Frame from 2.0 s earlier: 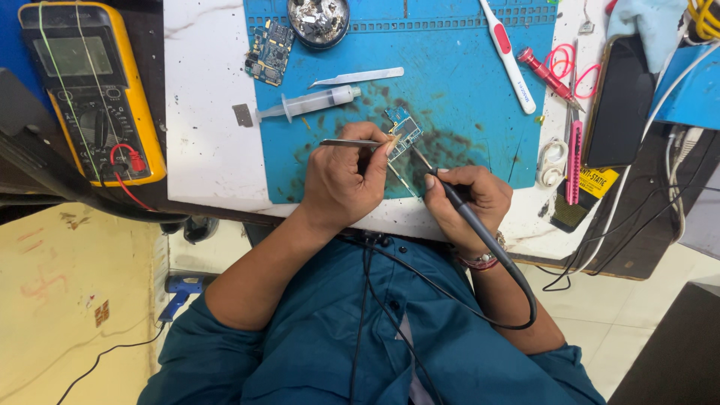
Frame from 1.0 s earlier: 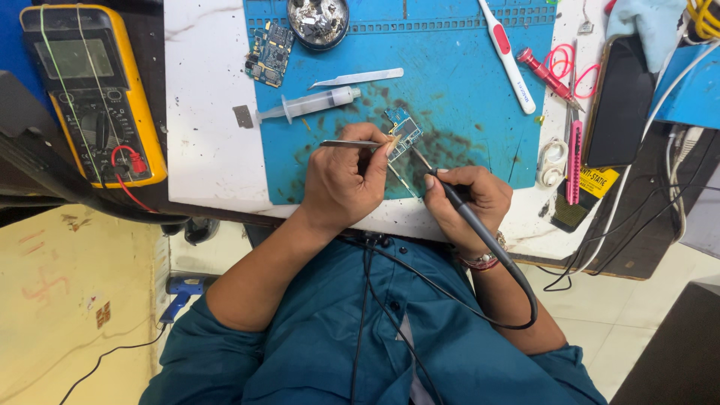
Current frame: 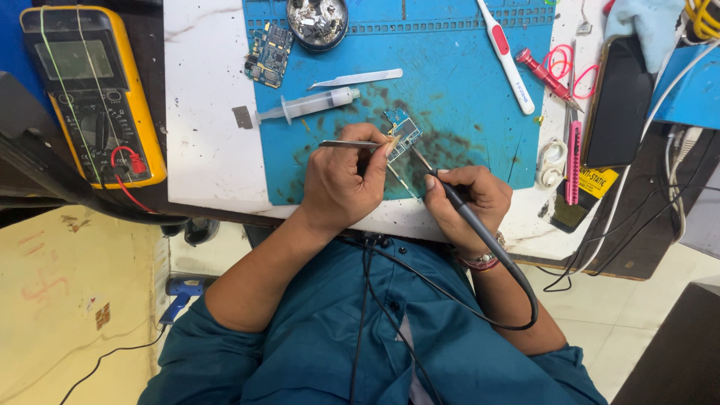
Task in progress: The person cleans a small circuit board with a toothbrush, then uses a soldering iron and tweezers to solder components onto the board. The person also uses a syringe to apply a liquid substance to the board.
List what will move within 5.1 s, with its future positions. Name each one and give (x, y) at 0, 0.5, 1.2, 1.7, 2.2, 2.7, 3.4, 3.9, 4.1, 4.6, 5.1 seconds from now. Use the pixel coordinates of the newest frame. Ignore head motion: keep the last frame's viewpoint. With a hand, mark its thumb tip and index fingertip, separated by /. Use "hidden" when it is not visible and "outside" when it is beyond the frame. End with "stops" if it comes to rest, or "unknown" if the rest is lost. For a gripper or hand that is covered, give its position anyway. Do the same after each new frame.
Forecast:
soldering iron: (458, 204) (457, 203) (457, 204) (457, 204) (457, 202) (457, 203) (459, 204) (458, 203) (457, 204) (461, 206) (484, 194)
right hand: (430, 177)/(446, 178) (429, 178)/(445, 177) (429, 177)/(444, 176) (429, 177)/(444, 176) (429, 176)/(445, 175) (430, 176)/(444, 175) (431, 176)/(446, 177) (430, 177)/(444, 176) (430, 177)/(445, 176) (434, 178)/(448, 177) (451, 168)/(462, 160)

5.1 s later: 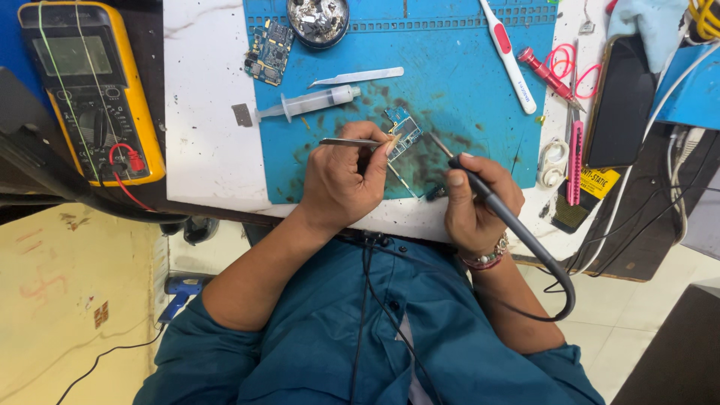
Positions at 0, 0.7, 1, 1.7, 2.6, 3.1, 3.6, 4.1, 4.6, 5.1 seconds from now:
soldering iron: (486, 194) (469, 192) stops
right hand: (453, 167)/(464, 159) (440, 165)/(448, 164) stops

